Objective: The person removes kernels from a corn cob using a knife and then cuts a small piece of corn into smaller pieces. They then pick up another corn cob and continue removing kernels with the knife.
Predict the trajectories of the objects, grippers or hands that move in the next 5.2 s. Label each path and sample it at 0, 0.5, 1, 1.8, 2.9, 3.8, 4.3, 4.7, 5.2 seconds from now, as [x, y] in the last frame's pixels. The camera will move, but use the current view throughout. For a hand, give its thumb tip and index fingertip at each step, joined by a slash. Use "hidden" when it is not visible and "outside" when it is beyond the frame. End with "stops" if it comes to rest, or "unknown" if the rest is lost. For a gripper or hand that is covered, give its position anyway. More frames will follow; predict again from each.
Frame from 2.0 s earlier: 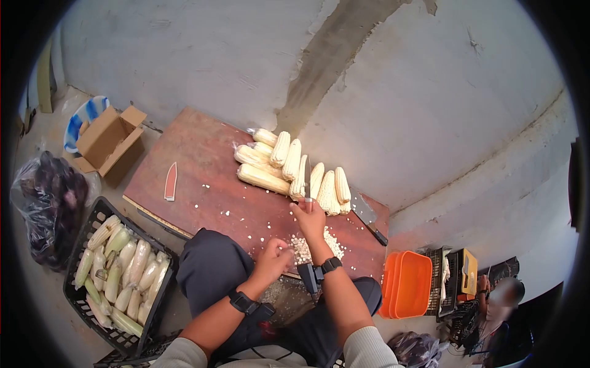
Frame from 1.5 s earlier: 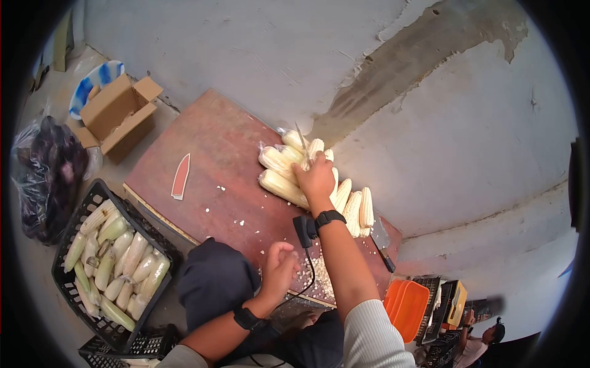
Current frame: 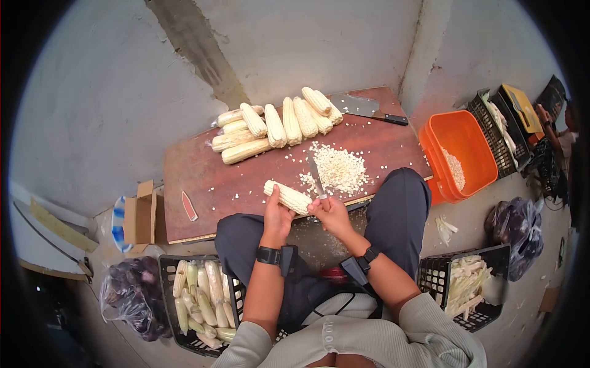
small kitchen knife: [317, 180] [314, 177] [305, 169] [315, 171] [306, 205] [321, 174] [303, 179] stops
husked white corn cob: [289, 197] [292, 194] [281, 191] [278, 190] [268, 193] [297, 190] [300, 192] [299, 189] [295, 187]
left hand: [274, 186]/[284, 185] [277, 184]/[289, 183] [270, 184]/[276, 182] [272, 183]/[267, 184] [251, 188]/[253, 188] [301, 188]/[287, 180] [305, 194]/[291, 182] [305, 192]/[291, 182] [301, 189]/[287, 180]
right hand: [310, 204]/[314, 207] [308, 196]/[310, 198] [303, 185]/[303, 195] [317, 181]/[319, 189] [314, 209]/[321, 211] [333, 188]/[336, 188] [322, 197]/[325, 190] [320, 200]/[325, 197] [319, 201]/[326, 197]

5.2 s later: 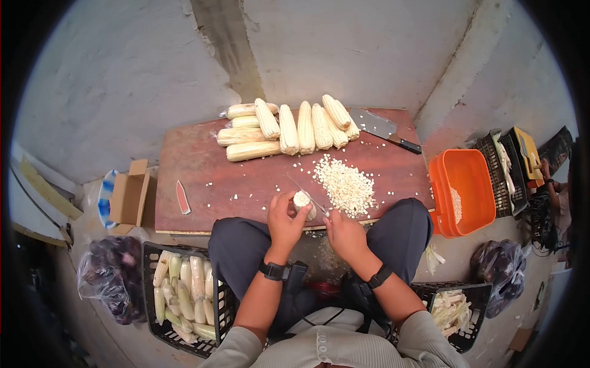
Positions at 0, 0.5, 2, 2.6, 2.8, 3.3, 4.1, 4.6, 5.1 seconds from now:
small kitchen knife: [312, 200] [314, 203] [313, 210] [307, 213] [309, 214] [304, 209] [321, 189] [312, 223] [307, 213]
left hand: [309, 206]/[297, 194] [311, 209]/[299, 198] [306, 215]/[294, 202] [296, 206]/[286, 203] [290, 204]/[284, 206] [294, 203]/[290, 206] [303, 206]/[298, 205] [289, 204]/[286, 205] [293, 201]/[289, 204]
right hand: [326, 221]/[333, 218] [333, 226]/[338, 223] [327, 228]/[334, 225] [321, 231]/[329, 233] [325, 236]/[333, 235] [322, 232]/[326, 230] [327, 211]/[331, 212] [331, 249]/[334, 245] [325, 239]/[328, 235]

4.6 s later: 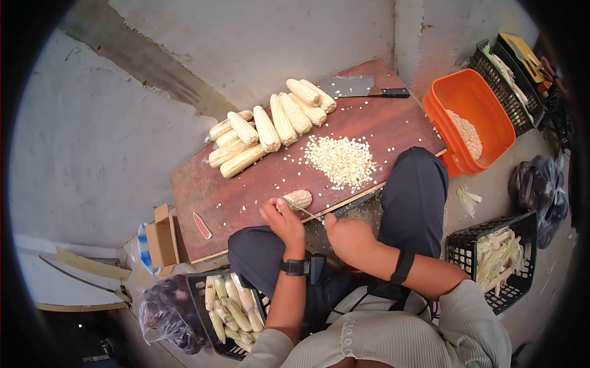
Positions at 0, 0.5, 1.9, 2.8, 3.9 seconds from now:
small kitchen knife: [306, 212] [301, 203] [305, 209] [291, 197] [302, 201]
right hand: [334, 232]/[336, 227] [326, 223]/[329, 218] [332, 229]/[333, 223] [312, 211]/[316, 207] [323, 218]/[328, 214]

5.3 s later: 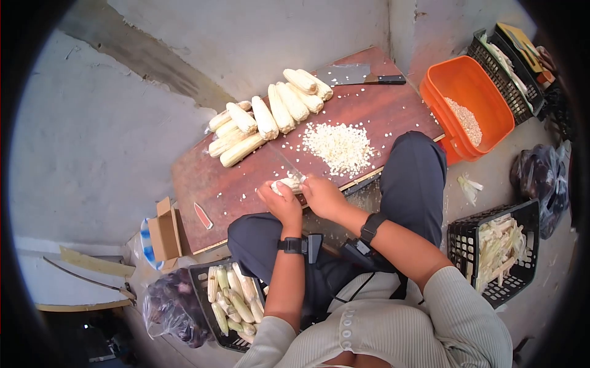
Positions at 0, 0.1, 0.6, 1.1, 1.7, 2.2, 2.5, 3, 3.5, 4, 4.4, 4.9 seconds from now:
small kitchen knife: [290, 166] [293, 163] [306, 193] [292, 180] [283, 175] [299, 170] [304, 186] [302, 185] [298, 175] [305, 167] [306, 188] [298, 180]
husked white corn cob: [288, 186] [289, 185] [295, 184] [296, 177] [291, 178] [294, 184] [302, 184] [301, 181] [303, 178] [301, 182] [300, 182] [299, 178]
left hand: [281, 182]/[274, 182] [279, 182]/[272, 182] [288, 181]/[280, 184] [290, 177]/[281, 178] [286, 179]/[278, 181] [287, 183]/[281, 183] [296, 184]/[289, 184] [299, 182]/[287, 182] [306, 177]/[295, 178] [295, 182]/[287, 183] [291, 181]/[283, 183] [291, 177]/[283, 180]
right hand: [303, 186]/[309, 184] [309, 186]/[314, 184] [327, 208]/[328, 204] [317, 193]/[320, 190] [303, 189]/[308, 186] [310, 184]/[318, 183] [323, 203]/[327, 199] [329, 205]/[331, 201] [316, 184]/[323, 184] [317, 182]/[322, 181] [325, 203]/[331, 200] [322, 192]/[324, 189]

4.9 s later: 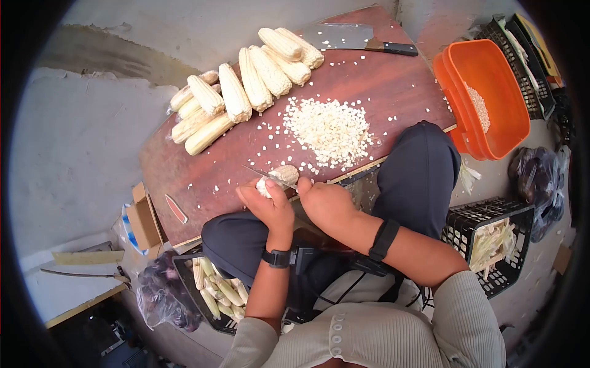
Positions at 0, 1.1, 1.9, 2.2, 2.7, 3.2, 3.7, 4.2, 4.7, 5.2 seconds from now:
small kitchen knife: [277, 180] [285, 178] [294, 182] [281, 171] [291, 160] [292, 190] [292, 183] [278, 175] [275, 171] [279, 197]
husked white corn cob: [278, 179] [280, 185] [289, 184] [290, 183] [282, 188] [274, 188] [273, 183] [273, 181] [275, 188] [277, 198]
left hand: [269, 181]/[259, 182] [273, 186]/[261, 184] [300, 189]/[280, 182] [299, 185]/[280, 180] [274, 188]/[263, 186] [261, 184]/[252, 187] [265, 177]/[256, 183] [264, 176]/[258, 183] [262, 189]/[257, 191] [267, 200]/[258, 198]
right hand: [308, 195]/[311, 192] [303, 195]/[312, 190] [315, 197]/[320, 192] [307, 189]/[315, 185] [303, 183]/[309, 178] [318, 212]/[323, 206] [321, 199]/[323, 193] [306, 189]/[310, 184] [295, 187]/[299, 181] [310, 211]/[311, 206]

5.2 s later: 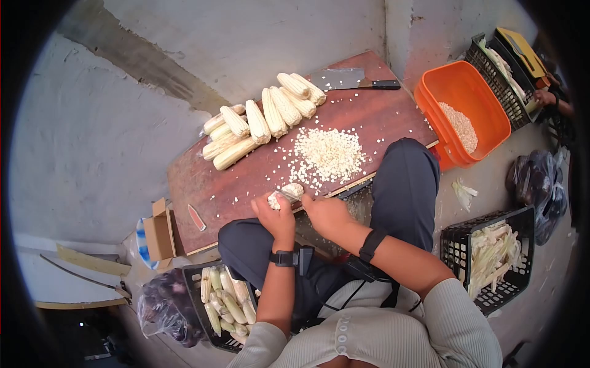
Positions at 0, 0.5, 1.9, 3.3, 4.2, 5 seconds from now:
small kitchen knife: [289, 195] [297, 197] [292, 196] [299, 186] [296, 192] [303, 179]
right hand: [312, 208]/[313, 204] [317, 213]/[319, 209] [315, 211]/[317, 207] [310, 198]/[316, 197] [313, 201]/[316, 200] [311, 194]/[317, 194]

